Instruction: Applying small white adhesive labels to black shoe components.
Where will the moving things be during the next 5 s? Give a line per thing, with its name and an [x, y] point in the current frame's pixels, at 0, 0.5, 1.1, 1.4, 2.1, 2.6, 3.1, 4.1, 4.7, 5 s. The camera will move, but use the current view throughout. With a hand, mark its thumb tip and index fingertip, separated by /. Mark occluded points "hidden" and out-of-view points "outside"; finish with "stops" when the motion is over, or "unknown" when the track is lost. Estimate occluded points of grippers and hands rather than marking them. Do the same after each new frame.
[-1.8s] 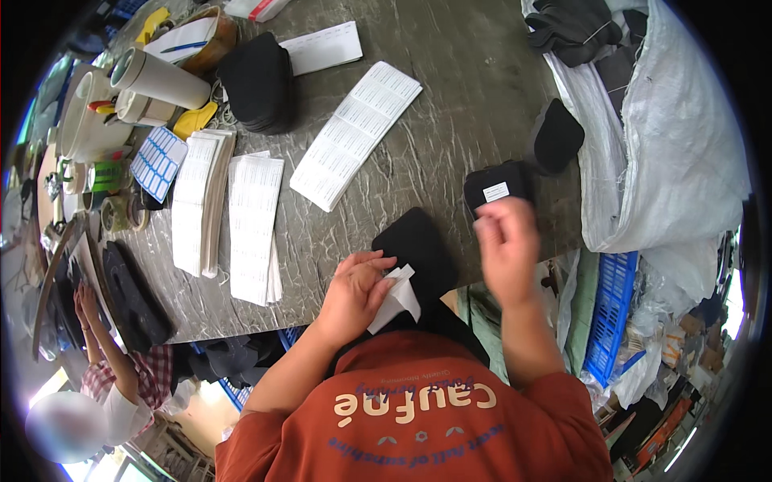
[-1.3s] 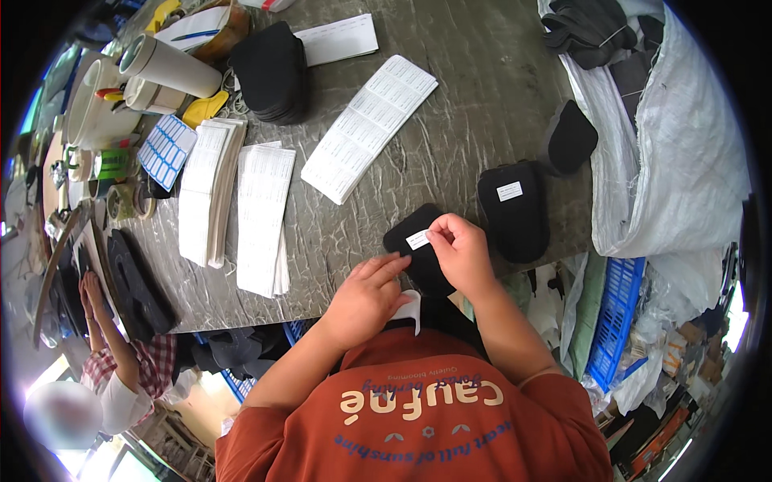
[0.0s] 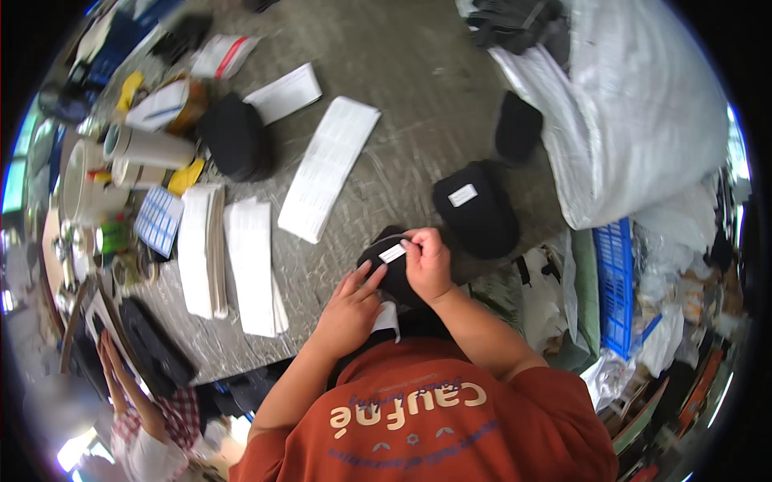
stack of labeled black shoe pieces: [475, 211] [475, 211] [461, 208] [468, 204] [460, 214] [439, 134] [441, 126] stops
black shoe piece: [393, 265] [460, 212] hidden hidden hidden hidden hidden hidden hidden hidden
small white label backing sheet: [386, 321] [434, 302] hidden hidden hidden hidden hidden hidden hidden hidden
white label sheet: [328, 169] [328, 169] [328, 169] [328, 169] [328, 169] [334, 157] [328, 150] [360, 278] [348, 320] [356, 313]
left hand: [382, 310]/[373, 306] [419, 278]/[421, 268] [435, 211]/[421, 216] [446, 242]/[426, 173] [424, 233]/[438, 173] [328, 174]/[301, 154] [310, 158]/[301, 159] [347, 258]/[338, 251] [342, 304]/[335, 311] [352, 296]/[346, 294]
right hand: [406, 240]/[416, 241] [457, 276]/[462, 253] [469, 193]/[495, 176] [458, 240]/[479, 190] [437, 242]/[480, 181] [433, 136]/[447, 104] [381, 211]/[386, 189] [376, 270]/[381, 251] [375, 303]/[379, 301] [378, 245]/[380, 248]

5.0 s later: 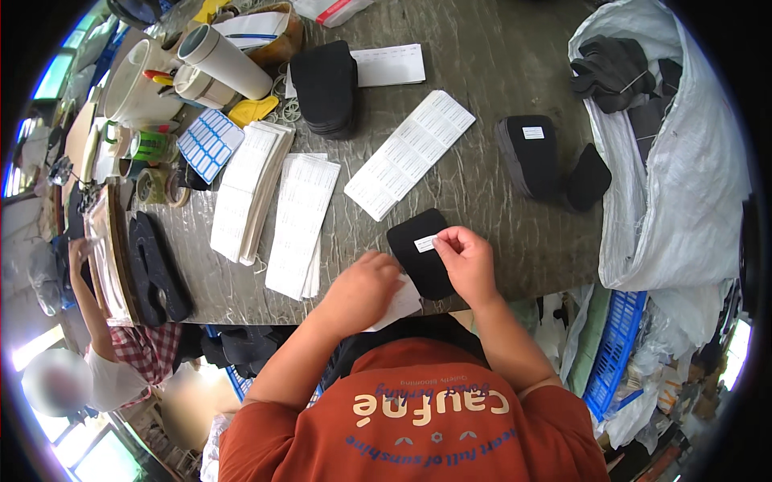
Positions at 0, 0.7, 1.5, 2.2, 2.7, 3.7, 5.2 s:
black shoe piece: [423, 253] [423, 257] [430, 257] [535, 175] [535, 175] [535, 175] hidden
black shoe piece: hidden hidden hidden [425, 240] [422, 255] [424, 252] [524, 181]
white label sheet: [398, 301] [399, 288] [402, 302] [399, 285] [402, 302] [411, 298] [402, 303]
left hand: [394, 282]/[387, 279] [400, 287]/[400, 278] [399, 294]/[395, 289] [393, 263]/[386, 267] [402, 293]/[395, 287] [411, 284]/[405, 278] [402, 289]/[394, 285]
right hand: [434, 242]/[435, 245] [428, 241]/[430, 236] [445, 225]/[454, 226] [420, 275]/[427, 270] [429, 240]/[435, 239] [432, 233]/[438, 220] [430, 246]/[434, 247]

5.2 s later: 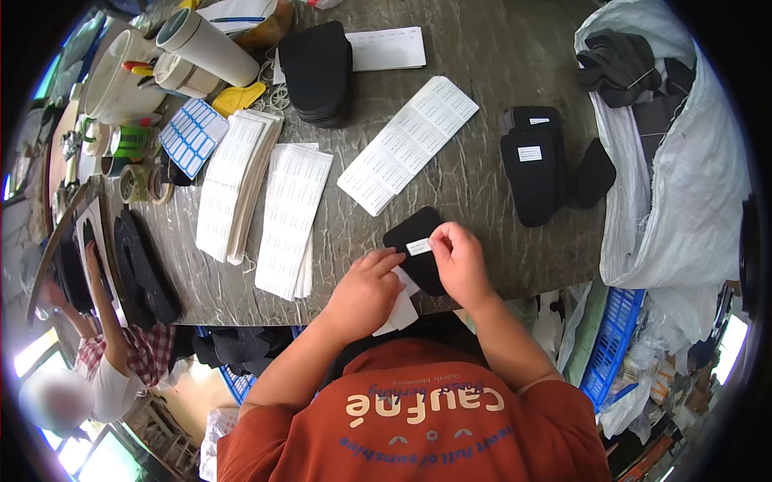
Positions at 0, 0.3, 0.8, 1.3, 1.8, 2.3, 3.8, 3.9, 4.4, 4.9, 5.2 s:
black shoe piece: [421, 249] [421, 250] [421, 250] [421, 250] [454, 240] [451, 251] [533, 178] [533, 178] [533, 178] hidden hidden
black shoe piece: hidden hidden hidden hidden hidden [423, 221] [427, 240] [427, 240] [427, 238] [532, 174] [534, 174]
white label sheet: [402, 305] [402, 306] [403, 309] [404, 307] [394, 305] [403, 297] [412, 298] [412, 299] [412, 296] [399, 283] [432, 291]
right hand: [429, 242]/[434, 243] [424, 234]/[429, 235] [422, 234]/[431, 223] [428, 226]/[441, 213] [475, 207]/[484, 211] [480, 224]/[491, 226] unknown

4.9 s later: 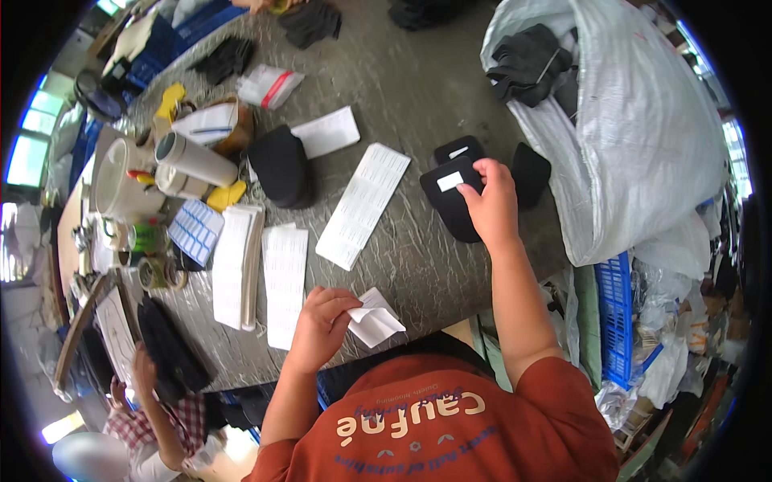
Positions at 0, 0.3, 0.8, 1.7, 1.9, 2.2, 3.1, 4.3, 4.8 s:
white label sheet: [375, 318] [391, 314] [368, 212] hidden hidden hidden hidden hidden hidden
thin stack of white label sheets: [362, 205] [362, 205] [366, 215] [365, 282] [355, 286] [364, 280] [338, 312] [430, 326] [402, 303]
rubber band: hidden hidden hidden hidden hidden hidden hidden [367, 333] [354, 294]
left hand: [348, 317]/[359, 308] [350, 321]/[371, 319] [346, 222]/[327, 209] [357, 298]/[354, 291] [356, 297]/[351, 288] [363, 277]/[349, 271] [320, 312]/[316, 304] [336, 334]/[341, 336] [383, 305]/[364, 278]
right hand: [457, 187]/[471, 184] [409, 255]/[398, 250] [380, 201]/[395, 177] [380, 273]/[375, 238] [378, 276]/[375, 249] [385, 254]/[384, 230] [347, 306]/[323, 294] [433, 306]/[421, 285] [403, 293]/[393, 281]

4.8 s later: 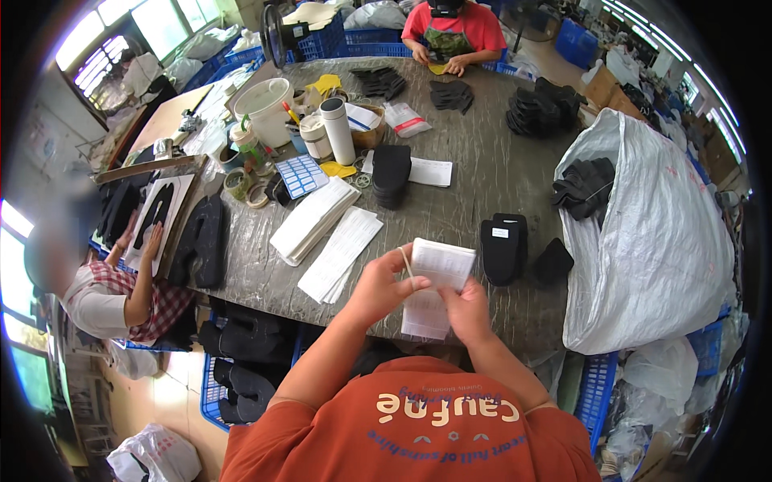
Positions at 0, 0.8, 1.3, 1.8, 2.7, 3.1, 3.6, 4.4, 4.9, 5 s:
stack of labeled black shoe pieces: [509, 233] [509, 233] [509, 233] [509, 233] [509, 233] [509, 233] [509, 233] [509, 233] [513, 259] [506, 261]
black shoe piece: [501, 251] [501, 251] [501, 251] [501, 251] [501, 251] [501, 251] [501, 251] [501, 251] [506, 267] [498, 269]
thin stack of white label sheets: [434, 287] [396, 279] [313, 247] [310, 232] [292, 224] [284, 227] [324, 244] hidden hidden hidden
thick stack of white label sheets: [314, 219] [314, 219] [314, 219] [340, 224] [345, 243] [334, 237] [352, 244] [325, 218] [317, 216] [317, 216]
left hand: [422, 278]/[419, 255] [393, 263]/[392, 256] [303, 258]/[310, 256] [299, 218]/[306, 223] [281, 215]/[291, 218] [271, 218]/[282, 220] [322, 226]/[324, 224] [312, 231]/[312, 220] [433, 280]/[433, 269] [460, 276]/[454, 267]
right hand: [436, 285]/[434, 273] [426, 261]/[423, 267] [341, 222]/[334, 225] [344, 226]/[340, 228] [373, 217]/[357, 227] [369, 217]/[354, 226] [378, 223]/[366, 233] [343, 233]/[351, 229] [522, 244]/[541, 247] [506, 246]/[528, 250]

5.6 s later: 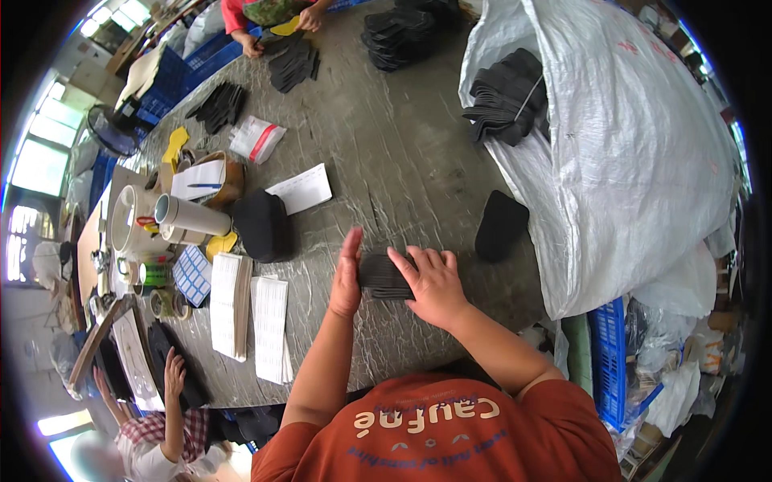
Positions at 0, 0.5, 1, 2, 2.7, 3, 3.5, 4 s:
stack of labeled black shoe pieces: [387, 274] [398, 274] [450, 204] [438, 208] stops
small stack of black shoe pieces: [501, 225] [501, 225] [514, 228] [320, 251] [379, 295] [385, 303] [388, 299] [394, 299]
tall stack of black shoe pieces: [262, 225] [262, 225] [262, 225] [319, 260] [383, 297] [391, 307] [395, 303] [401, 303]
white paper slip: [299, 190] [299, 190] [299, 190] [299, 190] [299, 190] [295, 201] [263, 182] [178, 180]
left hand: [344, 260]/[353, 234] [357, 292]/[371, 247] [418, 183]/[412, 182] [314, 262]/[307, 257] [318, 251]/[310, 250] [276, 213]/[254, 207] [231, 195]/[225, 189] [151, 189]/[146, 182]
right hand: [409, 297]/[390, 251] [411, 301]/[408, 244] [496, 237]/[520, 229] [332, 243]/[327, 235] [386, 297]/[386, 260] [395, 306]/[394, 267] [401, 305]/[395, 267] [407, 305]/[402, 267]

